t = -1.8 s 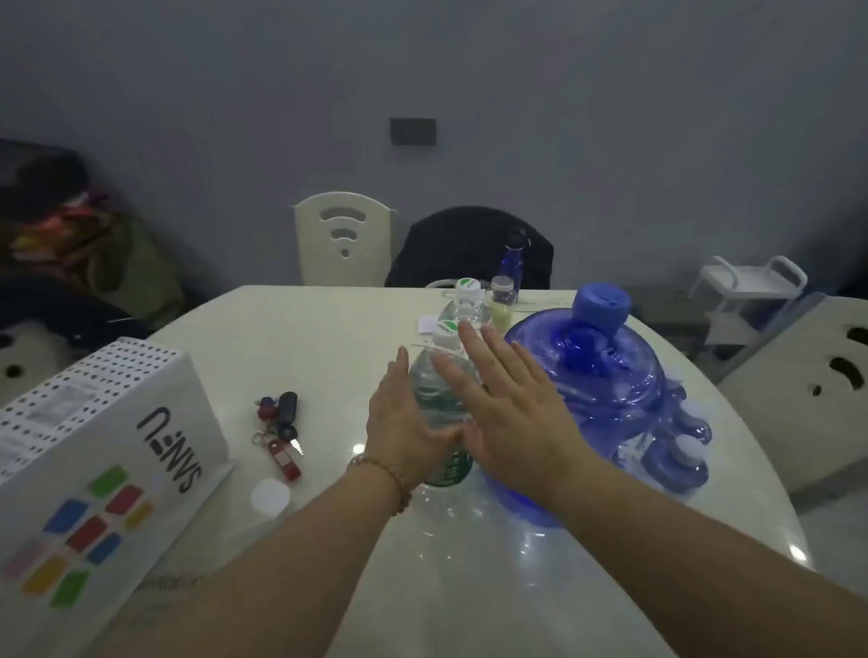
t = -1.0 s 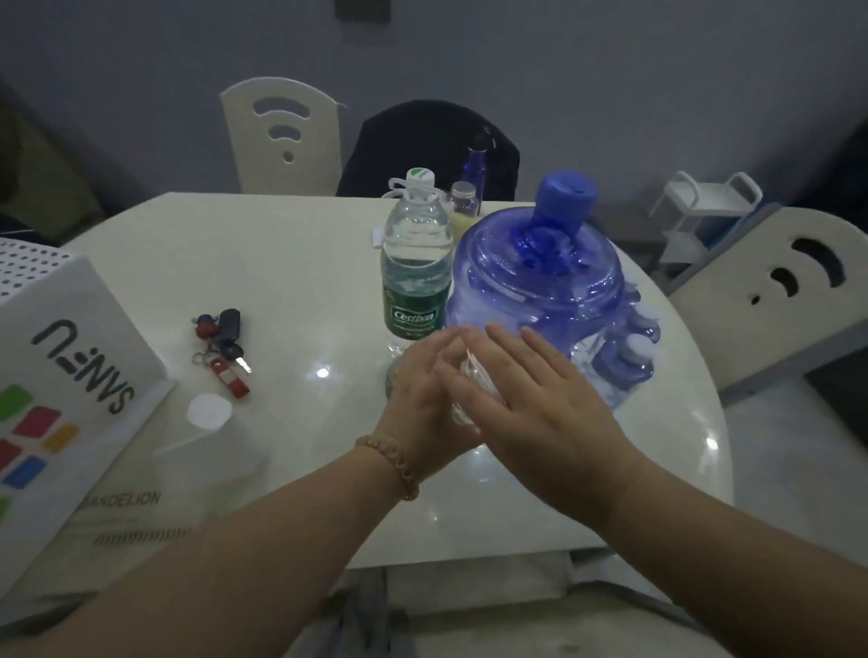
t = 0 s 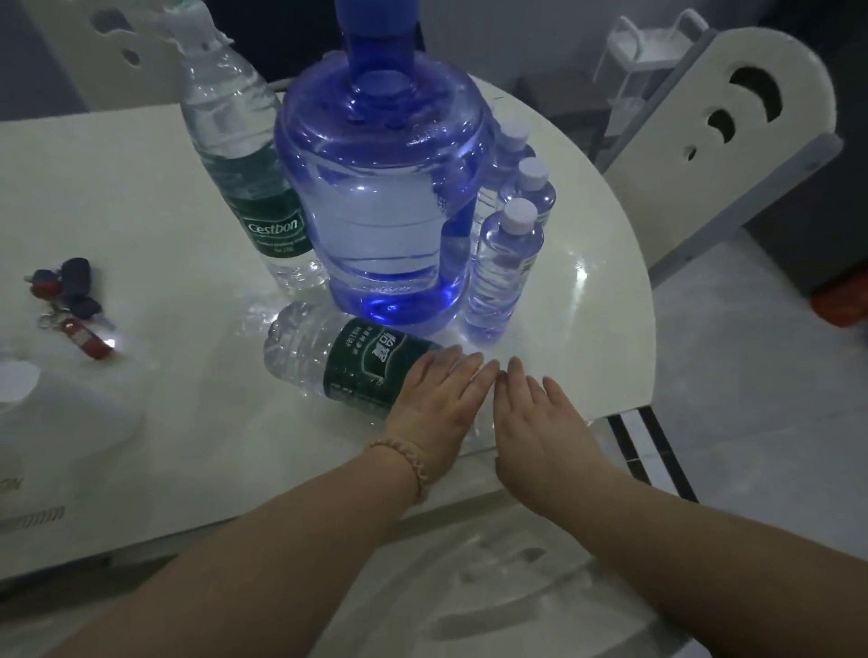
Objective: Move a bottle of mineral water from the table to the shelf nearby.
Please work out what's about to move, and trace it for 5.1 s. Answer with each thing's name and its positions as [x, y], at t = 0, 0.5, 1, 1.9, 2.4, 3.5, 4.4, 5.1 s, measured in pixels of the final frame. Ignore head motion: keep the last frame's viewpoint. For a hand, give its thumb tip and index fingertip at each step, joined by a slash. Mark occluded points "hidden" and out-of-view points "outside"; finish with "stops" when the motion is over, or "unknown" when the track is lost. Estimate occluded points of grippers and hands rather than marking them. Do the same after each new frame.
large green-label water bottle: [382, 369] [400, 380] [414, 387] [859, 320] outside [742, 45] [668, 83] [654, 100]
left hand: [455, 428]/[488, 366] [349, 404]/[395, 320] [363, 417]/[398, 333] outside outside outside [706, 11]/outside [666, 35]/[701, 23]
right hand: [501, 433]/[502, 362] [430, 444]/[405, 345] [459, 452]/[415, 349] outside outside outside [738, 28]/outside [687, 45]/[703, 26]

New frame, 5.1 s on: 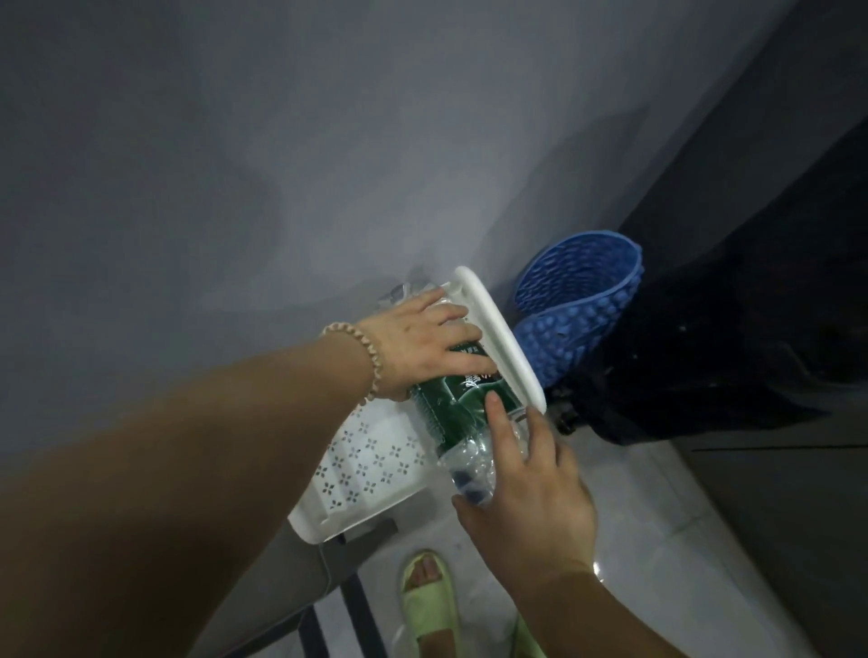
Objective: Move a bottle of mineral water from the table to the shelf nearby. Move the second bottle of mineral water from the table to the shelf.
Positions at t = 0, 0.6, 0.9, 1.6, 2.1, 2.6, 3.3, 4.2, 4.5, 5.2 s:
large green-label water bottle: [464, 400] [464, 388] [458, 394] [452, 417] stops
left hand: [407, 382]/[498, 359] [409, 368]/[490, 334] [425, 405]/[484, 337] unknown
right hand: [451, 513]/[498, 400] [443, 483]/[495, 390] [453, 498]/[512, 403] unknown

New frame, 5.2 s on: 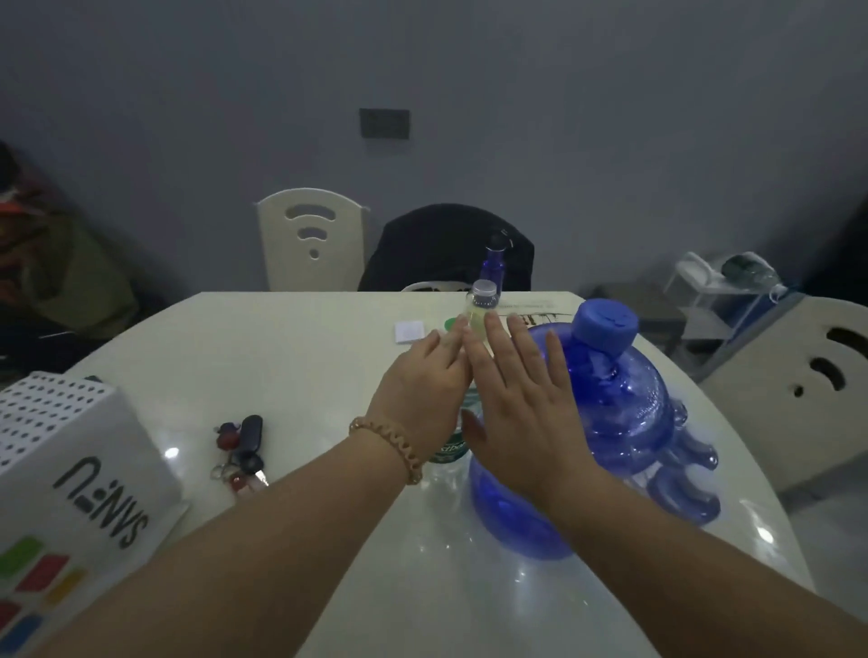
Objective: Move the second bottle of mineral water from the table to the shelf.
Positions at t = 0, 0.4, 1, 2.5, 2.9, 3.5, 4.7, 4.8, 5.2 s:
large green-label water bottle: [454, 400] [445, 442] [468, 524] [476, 578] [693, 613] outside outside outside [823, 277]
left hand: [464, 380]/[475, 338] [477, 478]/[479, 441] [512, 619]/[538, 553] [456, 619]/[505, 544] outside/[764, 585] outside outside outside [843, 273]/[867, 246]
right hand: [457, 402]/[471, 324] [457, 457]/[441, 399] [572, 657]/[556, 635] outside/[515, 572] outside/[813, 635] outside outside outside outside

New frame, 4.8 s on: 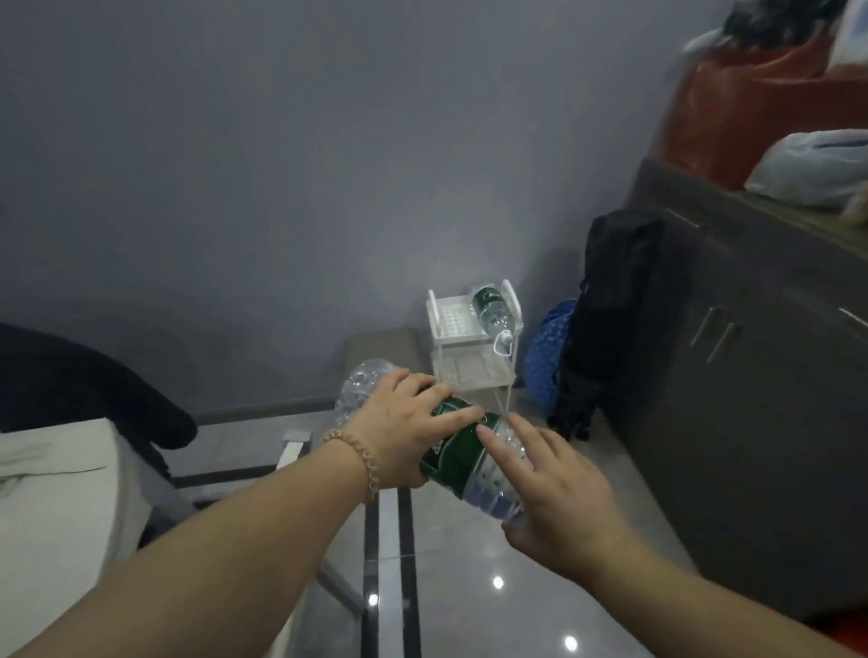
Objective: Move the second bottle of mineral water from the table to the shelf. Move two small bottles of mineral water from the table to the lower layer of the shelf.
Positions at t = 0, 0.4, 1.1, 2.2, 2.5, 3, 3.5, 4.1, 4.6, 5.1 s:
large green-label water bottle: [452, 445] [456, 354] [465, 313] [459, 324] [460, 322] [461, 304] [466, 317] stops
left hand: [437, 476]/[479, 406] [442, 363]/[475, 318] [451, 304]/[484, 281] [449, 310]/[477, 305] [452, 309]/[480, 302] [460, 298]/[480, 279] [478, 252]/[476, 214] [245, 459]/[195, 386] outside unknown
right hand: [509, 535]/[484, 428] [486, 400]/[480, 339] [478, 329]/[486, 297] [448, 320]/[472, 291] [449, 319]/[472, 293] [467, 306]/[477, 274] [487, 270]/[489, 227] [251, 468]/[232, 370] outside unknown

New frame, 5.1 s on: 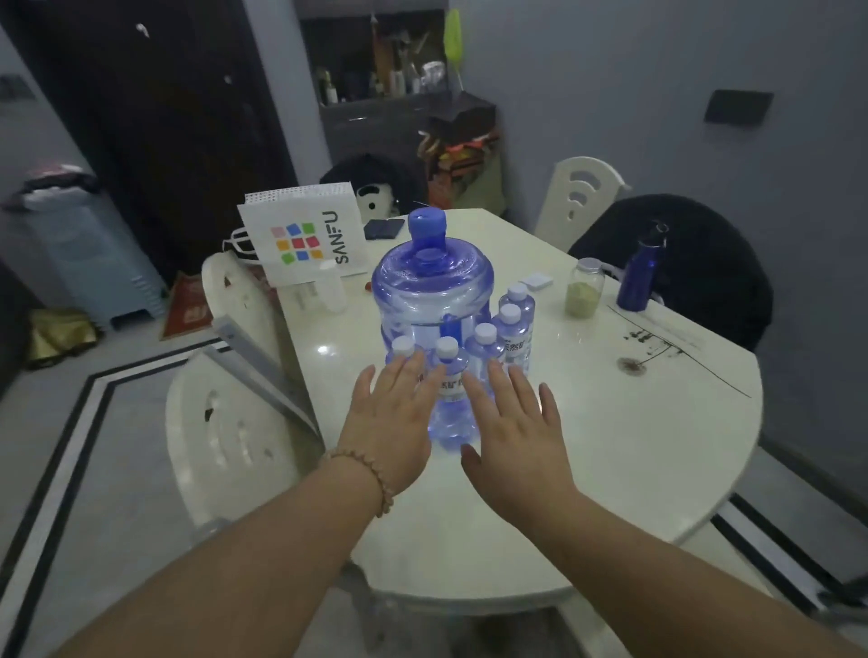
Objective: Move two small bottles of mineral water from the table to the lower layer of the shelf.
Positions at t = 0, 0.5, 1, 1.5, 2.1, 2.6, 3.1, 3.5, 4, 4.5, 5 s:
small bluish water bottle: [403, 373] [403, 373] [412, 393] [386, 439] [398, 459] [405, 450] [429, 490] outside hidden hidden outside
small bluish water bottle: [449, 391] [449, 391] [446, 402] [447, 457] [449, 479] [448, 471] [478, 531] outside hidden hidden outside
left hand: [423, 417]/[438, 352] [409, 390]/[417, 333] [400, 408]/[414, 366] [370, 468]/[387, 447] [395, 527]/[403, 493] [404, 501]/[416, 453] [421, 580]/[434, 502] unknown
right hand: [462, 433]/[467, 363] [423, 388]/[433, 336] [436, 418]/[430, 377] [425, 538]/[428, 476] [409, 553]/[429, 511] [407, 529]/[426, 479] [442, 625]/[453, 546] unknown

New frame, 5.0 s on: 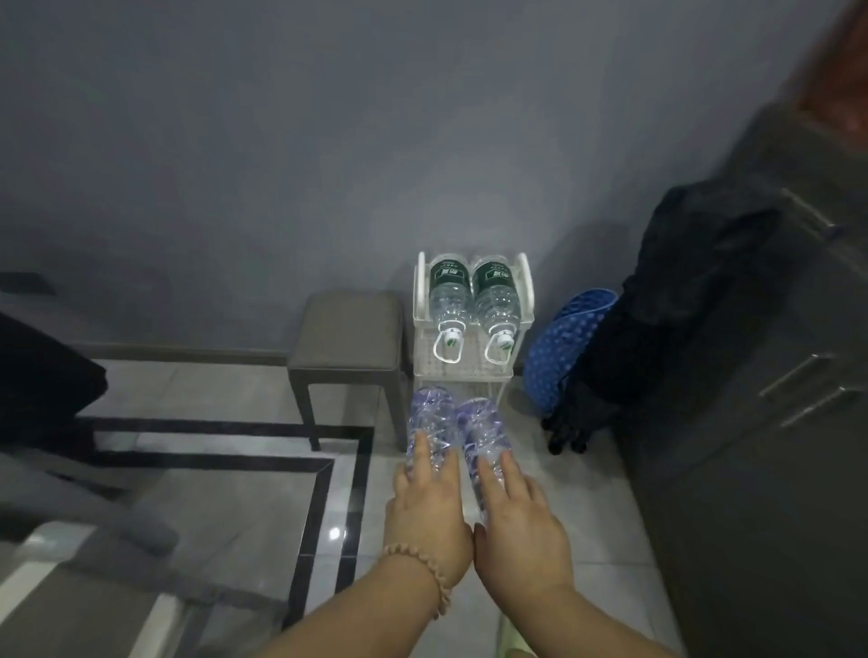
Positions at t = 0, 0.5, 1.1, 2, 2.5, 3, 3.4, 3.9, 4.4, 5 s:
small bluish water bottle: [431, 434] [469, 390] [476, 360] [474, 357] [477, 350] [475, 350] [472, 352] [469, 351] [455, 356] hidden
small bluish water bottle: [484, 441] [497, 394] [497, 364] [494, 361] [496, 353] [496, 350] [490, 351] [489, 351] [477, 345] hidden
left hand: [465, 516]/[454, 434] [488, 438]/[478, 396] [484, 386]/[483, 356] [477, 381]/[484, 362] [484, 373]/[490, 350] [483, 375]/[486, 351] [472, 374]/[477, 352] [471, 379]/[472, 351] [450, 413]/[446, 383] [336, 477]/[301, 387]
right hand: [470, 516]/[476, 445] [490, 439]/[496, 399] [488, 393]/[493, 371] [491, 392]/[490, 372] [490, 380]/[492, 355] [484, 383]/[491, 356] [487, 383]/[482, 361] [472, 389]/[480, 363] [459, 417]/[462, 386] [362, 493]/[339, 388]

